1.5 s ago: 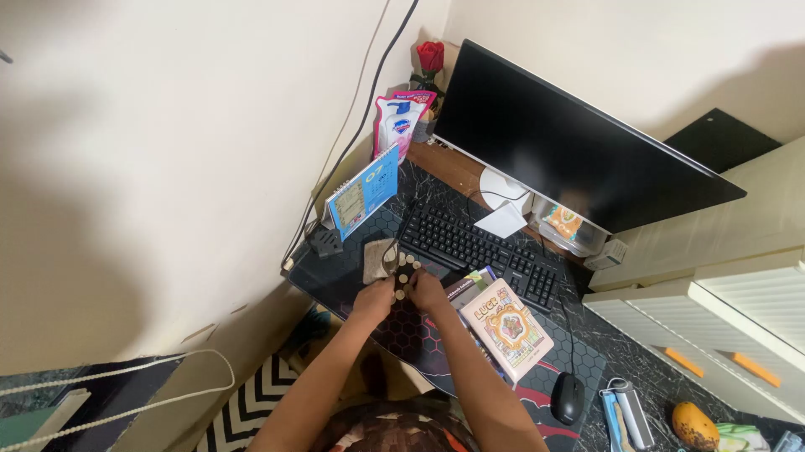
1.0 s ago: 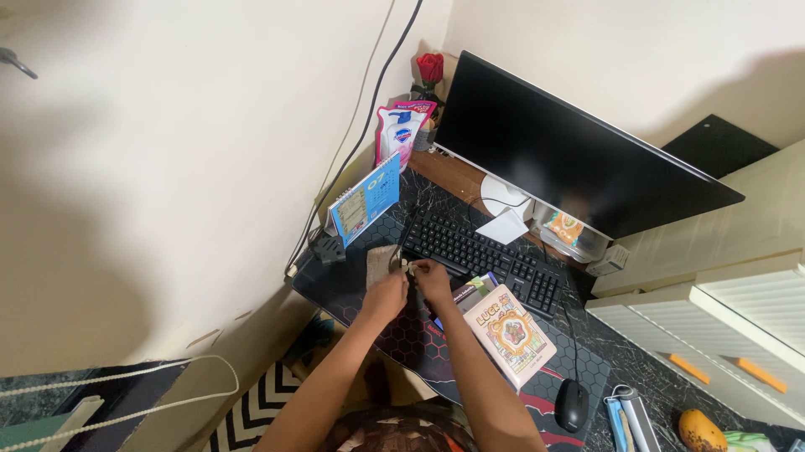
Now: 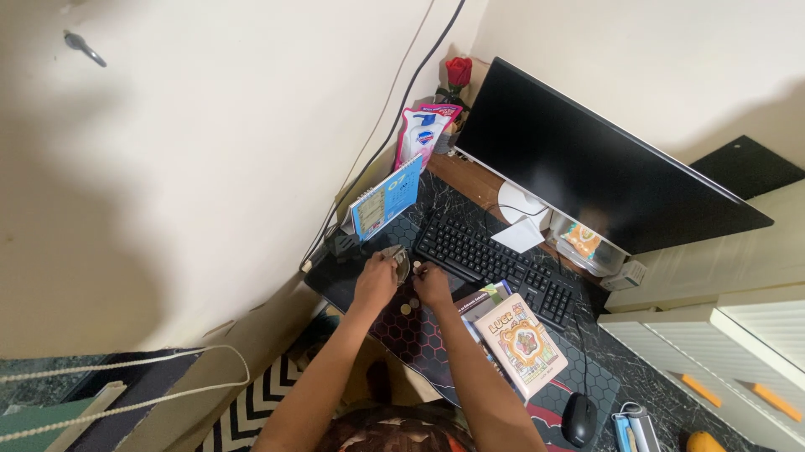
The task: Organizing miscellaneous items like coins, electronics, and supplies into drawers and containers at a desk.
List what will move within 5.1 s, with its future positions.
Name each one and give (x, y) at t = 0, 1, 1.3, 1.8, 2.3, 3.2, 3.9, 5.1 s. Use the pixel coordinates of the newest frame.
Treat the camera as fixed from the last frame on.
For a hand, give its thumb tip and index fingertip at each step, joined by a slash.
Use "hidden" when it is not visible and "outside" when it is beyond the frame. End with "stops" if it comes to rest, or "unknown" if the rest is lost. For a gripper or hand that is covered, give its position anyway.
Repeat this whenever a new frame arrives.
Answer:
left hand: (393, 271)/(393, 266) (409, 273)/(414, 269) (408, 270)/(410, 263) (406, 267)/(413, 262) (408, 270)/(416, 256) (417, 273)/(411, 272) (410, 300)/(408, 297) (417, 264)/(408, 262)
right hand: (415, 276)/(419, 270) (422, 278)/(424, 268) (416, 279)/(423, 274) (414, 279)/(419, 280) (429, 270)/(426, 272) (421, 284)/(430, 283) (419, 279)/(412, 289) (428, 267)/(418, 273)

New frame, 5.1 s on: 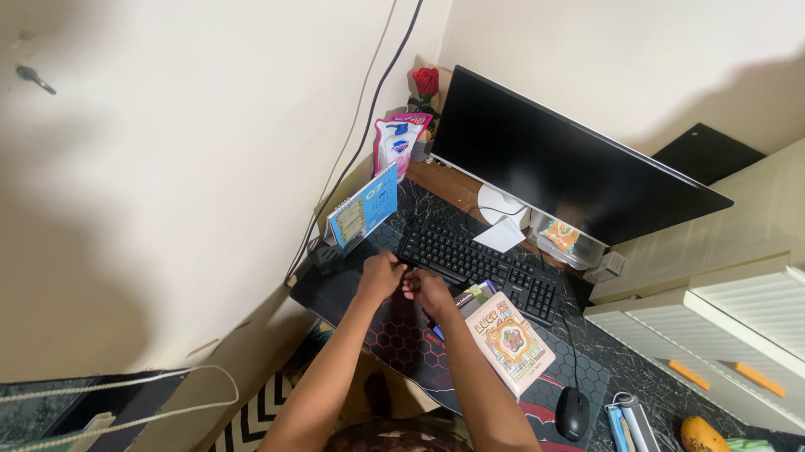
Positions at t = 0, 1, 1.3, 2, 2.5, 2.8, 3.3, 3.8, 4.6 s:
beige woven zip coin purse: (395, 267) (377, 271) (387, 270) (391, 275) (391, 278) (406, 269) (490, 301) (610, 383) (692, 438)
left hand: (404, 265)/(396, 265) (365, 264)/(360, 262) (373, 269)/(367, 269) (372, 263)/(378, 250) (381, 260)/(384, 256) (404, 259)/(407, 257) (494, 283)/(496, 281) (609, 364)/(602, 354) (683, 392)/(693, 417)
right hand: (416, 269)/(407, 275) (388, 273)/(392, 268) (400, 264)/(402, 258) (408, 272)/(406, 266) (405, 270)/(404, 262) (407, 276)/(407, 259) (503, 309)/(493, 300) (636, 391)/(624, 378) outside/(716, 439)

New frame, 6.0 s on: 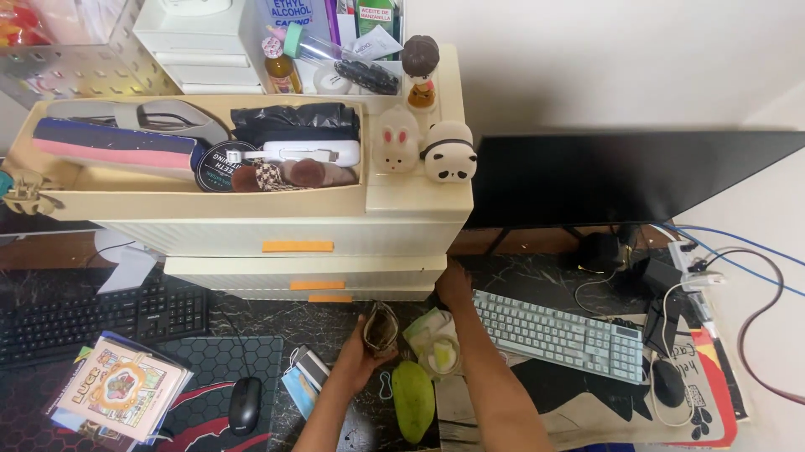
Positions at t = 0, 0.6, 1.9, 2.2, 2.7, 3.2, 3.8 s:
beige woven zip coin purse: (380, 330) (411, 327) (398, 328) (400, 332) (401, 329) (389, 339) (377, 336)
folded purple banknote: hidden (477, 296) (447, 327) (425, 342) (416, 328) (400, 337) hidden
left hand: (361, 317)/(382, 320) (395, 310)/(419, 312) (367, 321)/(391, 307) (380, 326)/(384, 308) (384, 333)/(387, 307) (391, 338)/(378, 307) (385, 335)/(358, 305)
right hand: (438, 269)/(442, 258) (493, 294)/(482, 278) (454, 328)/(446, 325) (425, 342)/(428, 344) (414, 338)/(419, 333) (406, 366)/(402, 344) (396, 351)/(390, 326)

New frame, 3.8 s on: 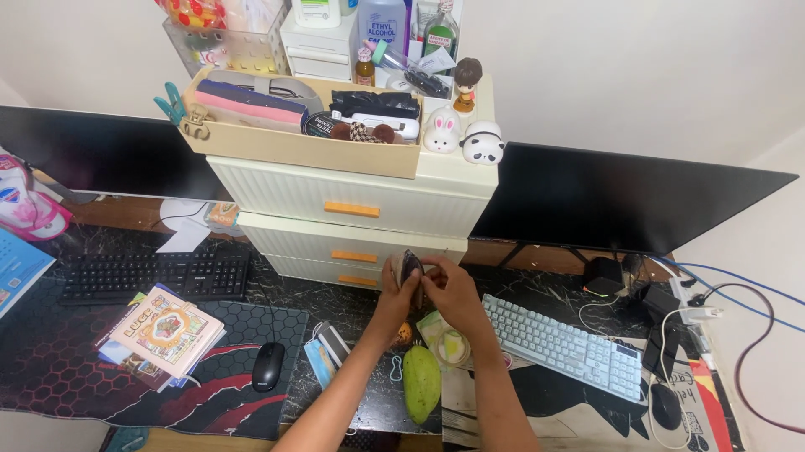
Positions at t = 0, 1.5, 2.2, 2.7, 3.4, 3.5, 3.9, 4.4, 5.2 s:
beige woven zip coin purse: (407, 272) (391, 279) (387, 280) (388, 280) (364, 271) (360, 268) (352, 260) (325, 257) (305, 256)
left hand: (414, 271)/(393, 256) (379, 259)/(386, 253) (381, 262)/(385, 254) (384, 265)/(383, 260) (344, 250)/(346, 245) (343, 249)/(346, 245) (333, 243)/(339, 239) (322, 246)/(327, 238) (311, 265)/(316, 251)
right hand: (422, 279)/(420, 263) (405, 283)/(403, 275) (399, 285)/(399, 280) (396, 265)/(398, 267) (391, 274)/(395, 282) (386, 273)/(392, 281) (382, 258)/(382, 264) (344, 257)/(349, 262) (321, 254)/(329, 260)

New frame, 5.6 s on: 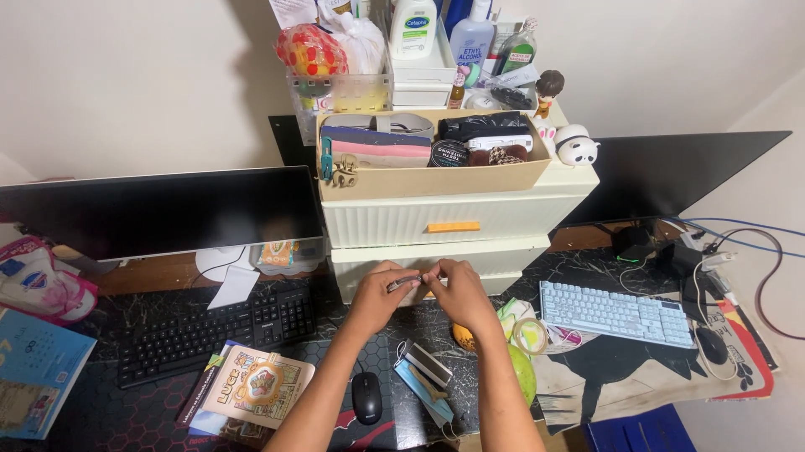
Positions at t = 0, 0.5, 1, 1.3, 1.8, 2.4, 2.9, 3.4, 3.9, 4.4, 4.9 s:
beige woven zip coin purse: (407, 286) (410, 282) (429, 276) (457, 270) (486, 260) (494, 266) (520, 219) (500, 215) (499, 216) (490, 221) (500, 217)
cream ribbed drawer with orange handle: (454, 218) (454, 218) (454, 218) (450, 219) (451, 220) (458, 244) (458, 249) stops
left hand: (416, 284)/(417, 272) (405, 273)/(410, 264) (420, 253)/(427, 258) (432, 232)/(445, 245) (441, 229)/(451, 237) (444, 261)/(458, 257) (449, 266)/(461, 272) stops
right hand: (425, 276)/(435, 279) (435, 270)/(442, 273) (443, 274)/(435, 270) (474, 268)/(469, 261) (508, 258)/(502, 251) (518, 257)/(508, 251) (550, 218)/(541, 207) (525, 210)/(519, 201) (521, 216)/(524, 203) (508, 222)/(508, 228) (517, 231)/(520, 215)

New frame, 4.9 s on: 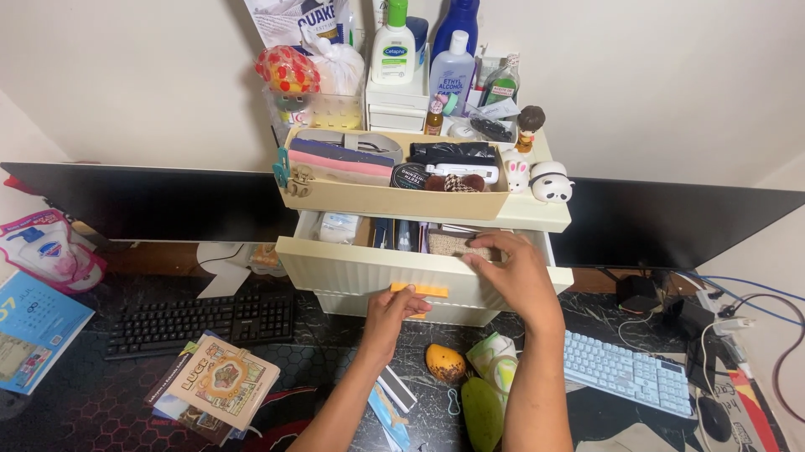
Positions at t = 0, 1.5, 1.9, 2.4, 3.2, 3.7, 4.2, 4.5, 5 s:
cream ribbed drawer with orange handle: (420, 274) (424, 237) (425, 232) stops
left hand: (410, 287)/(424, 295) (415, 246)/(426, 256) (417, 241)/(429, 252) stops
right hand: (466, 260)/(475, 245) (450, 232)/(462, 227) (452, 226)/(464, 223) (456, 223)/(465, 220) (456, 222)/(463, 220) (454, 225)/(462, 220) (456, 225)/(462, 221) (458, 225)/(461, 221) (456, 231)/(460, 229)

